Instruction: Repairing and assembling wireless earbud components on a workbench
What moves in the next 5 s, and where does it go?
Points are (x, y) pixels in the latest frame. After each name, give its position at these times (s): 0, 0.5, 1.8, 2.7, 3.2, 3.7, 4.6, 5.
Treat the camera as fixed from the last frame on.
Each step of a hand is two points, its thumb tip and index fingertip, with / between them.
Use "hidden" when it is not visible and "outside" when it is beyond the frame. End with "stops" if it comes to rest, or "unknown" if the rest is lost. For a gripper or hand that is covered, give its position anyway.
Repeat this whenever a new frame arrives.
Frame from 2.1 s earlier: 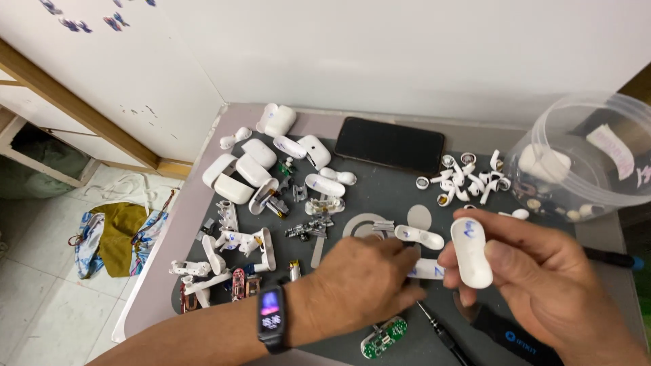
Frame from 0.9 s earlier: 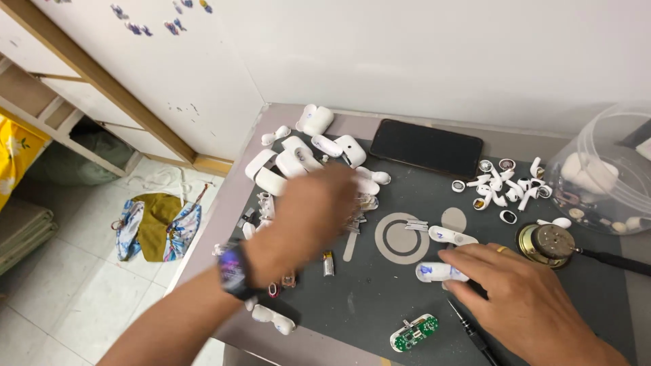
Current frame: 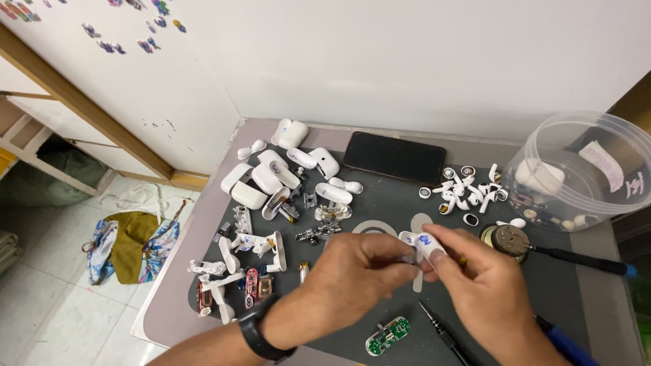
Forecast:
white case lid with blue marks: (430, 249) (427, 243) (421, 251) (424, 251) (423, 255) (419, 256) (419, 255) (424, 252)
small metal hinge: (409, 260) (414, 239) (406, 249) hidden hidden hidden hidden (399, 249)
left hand: (414, 268)/(422, 268) (408, 237)/(426, 232) (412, 246)/(411, 257) (408, 245)/(404, 258) (400, 250)/(399, 264) (398, 250)/(392, 266) (401, 247)/(384, 269) (406, 248)/(390, 268)
right hand: (433, 253)/(423, 227) (434, 260)/(418, 229) (431, 268)/(420, 230) (430, 271)/(426, 236) (432, 274)/(425, 240) (429, 274)/(419, 239) (430, 270)/(417, 238) (434, 267)/(422, 240)

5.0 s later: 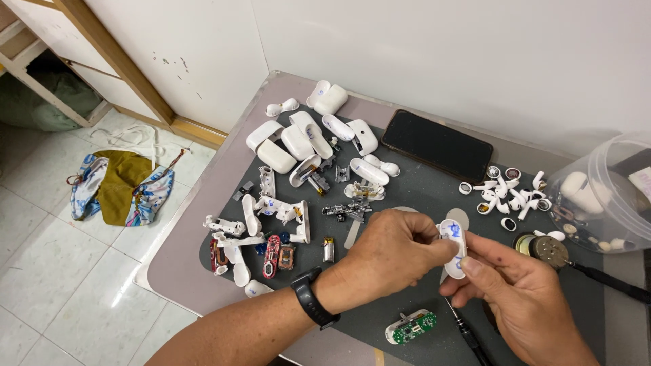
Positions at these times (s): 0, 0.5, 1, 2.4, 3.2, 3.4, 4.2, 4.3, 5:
white case lid with blue marks: (453, 248) (458, 243) (469, 240) (489, 256) (470, 250) (476, 255) (488, 261) (490, 258) (472, 263)
white lid liner with blue dot: hidden hidden hidden (510, 236) (467, 242) (477, 250) (489, 258) (490, 255) (471, 250)
small metal hinge: (441, 242) (449, 245) (454, 239) (471, 258) (461, 259) (467, 262) (478, 267) (479, 263) (464, 265)
left hand: (452, 243)/(432, 260) (453, 235)/(445, 258) (451, 233)/(447, 249) (489, 241)/(500, 237) (483, 235)/(487, 223) (489, 243)/(479, 248) (491, 244)/(489, 250) (489, 242)/(489, 247) (481, 227)/(458, 249)
right hand: (466, 265)/(453, 235) (474, 260)/(455, 235) (485, 258)/(464, 230) (506, 244)/(468, 235) (477, 255)/(452, 244) (474, 255)/(444, 245) (501, 253)/(459, 248) (512, 254)/(467, 239) (474, 264)/(448, 249)

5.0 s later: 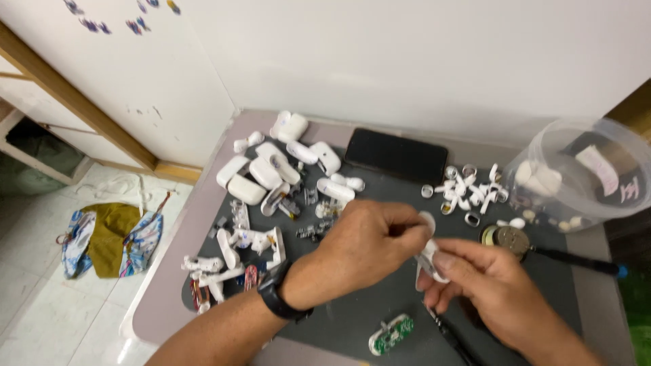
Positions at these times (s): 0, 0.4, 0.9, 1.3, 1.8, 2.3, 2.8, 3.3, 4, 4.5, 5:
white case lid with blue marks: (431, 260) (451, 269) (476, 279) (457, 244) (449, 247) (431, 261) (430, 261) (431, 263) (432, 271) (438, 274) (433, 270)
small metal hinge: (424, 263) (437, 268) (457, 276) (441, 246) (441, 250) (421, 261) (418, 263) (418, 265) (419, 273) (424, 274) hidden
case insert with green circuit board: (391, 334) (391, 334) (391, 334) (407, 334) (392, 280) (403, 262) (407, 268) stops
left hand: (425, 226)/(410, 249) (440, 234)/(438, 246) (421, 256)/(423, 251) (410, 343)/(406, 329) (389, 281)/(390, 250) (393, 259)/(397, 231) (401, 271)/(404, 237) (394, 266)/(403, 237) (406, 284)/(407, 241) (405, 284)/(411, 244) (410, 292)/(406, 245)
right hand: (437, 260)/(415, 250) (453, 256)/(443, 230) (454, 284)/(459, 260) (445, 262)/(451, 232) (449, 262)/(443, 210) (433, 276)/(426, 223) (426, 280)/(426, 229) (426, 280)/(423, 234) (433, 284)/(425, 242) (443, 275)/(423, 243) (432, 285)/(433, 241)

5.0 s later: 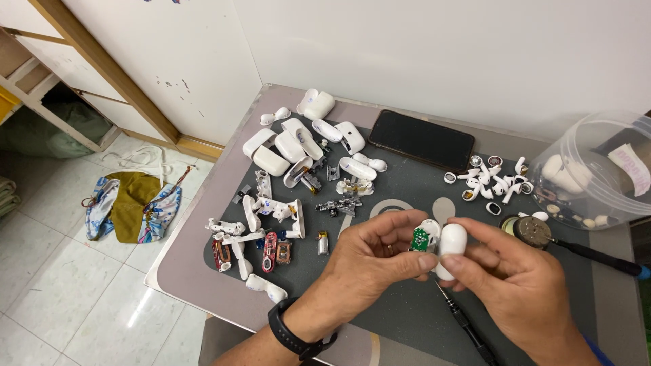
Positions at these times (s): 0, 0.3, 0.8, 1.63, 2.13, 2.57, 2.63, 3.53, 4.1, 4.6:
white case lid with blue marks: (452, 250) (452, 253) (451, 251) (450, 255) (450, 255) (446, 242) (442, 245) (544, 204) (492, 229) (477, 233)
small metal hinge: hidden hidden hidden (436, 255) (435, 255) (434, 248) (439, 251) (474, 237) (488, 232) (474, 236)
case insert with green circuit board: (424, 245) (425, 247) (425, 245) (423, 248) (423, 250) (420, 242) (423, 244) (520, 210) (474, 233) (460, 236)
left hand: (430, 263)/(428, 221) (429, 261)/(431, 222) (427, 262)/(428, 222) (425, 257)/(432, 224) (423, 254)/(433, 223) (417, 247)/(429, 217) (419, 248)/(430, 219) (435, 318)/(439, 297) unknown
right hand: (450, 264)/(454, 223) (448, 265)/(452, 227) (449, 265)/(452, 226) (448, 265)/(451, 229) (449, 266)/(447, 229) (451, 253)/(438, 224) (451, 252)/(435, 226) (535, 221)/(520, 192) (489, 238)/(487, 209) (470, 241)/(475, 216)

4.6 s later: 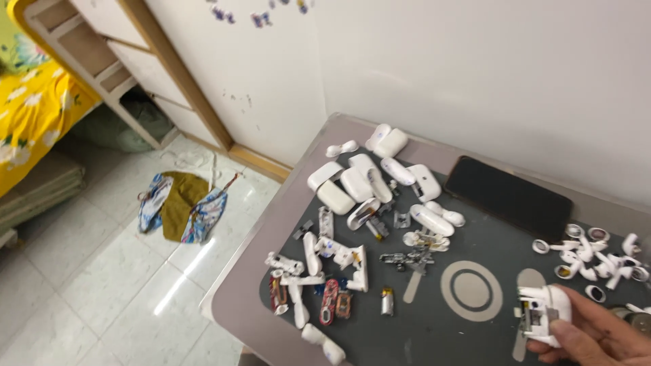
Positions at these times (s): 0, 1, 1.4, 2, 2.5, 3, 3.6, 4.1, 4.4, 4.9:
small metal hinge: (553, 316) (545, 320) (545, 319) (551, 319) (547, 317) (543, 320) stops
case insert with green circuit board: (535, 313) (528, 314) (527, 313) (533, 313) (528, 312) (525, 313) stops
off-white hollow case shell: (336, 198) (336, 198) (336, 198) (335, 211) (337, 219) stops
white hollow case shell: (356, 184) (356, 184) (356, 184) (356, 184) (356, 184) (359, 184) (364, 189) (368, 184) (359, 209) (359, 209)
left hand: outside (326, 169)/(325, 154) (342, 191)/(333, 177) (321, 214)/(329, 201) (346, 191)/(334, 198) (375, 199)/(357, 166) (359, 200)/(373, 176) (345, 191)/(373, 182) (355, 168)/(360, 165) (356, 170)/(372, 162)
right hand: (550, 324)/(556, 291) (544, 331)/(552, 287) (542, 327)/(549, 284) (548, 325)/(557, 287) (544, 327)/(553, 287) stops

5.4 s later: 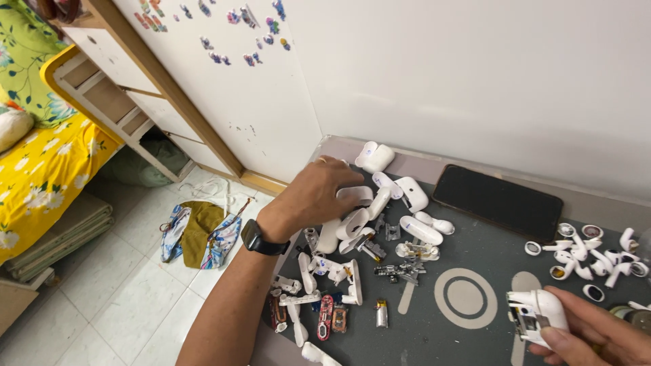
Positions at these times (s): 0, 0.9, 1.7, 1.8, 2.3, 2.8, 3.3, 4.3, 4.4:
white case lid with blue marks: (551, 318) (535, 318) (546, 312) (552, 310) (574, 313) (570, 316) stops
small metal hinge: (543, 322) (527, 323) (539, 314) (548, 310) (568, 312) (562, 316) stops
case insert with green circuit board: (524, 317) (510, 317) (519, 310) (525, 309) (545, 310) (545, 313) (545, 315) (538, 311) (538, 311)
white case shell with round button: (378, 159) (376, 153) (407, 161) (442, 203) (525, 307) (528, 321) (531, 324) (509, 310) (509, 310)
left hand: (354, 192)/(366, 186) (363, 142)/(375, 136) (406, 177)/(414, 170) (438, 231)/(444, 213) (520, 320)/(528, 306) (528, 343)/(530, 293) (534, 349)/(538, 298) (506, 329)/(514, 284) (505, 332)/(514, 289)
right hand: (543, 337)/(544, 291) (532, 340)/(532, 292) (543, 326)/(544, 288) (553, 318)/(549, 285) (579, 328)/(565, 283) (573, 331)/(560, 285) (571, 331)/(556, 287) (576, 336)/(562, 286) (579, 335)/(564, 284)

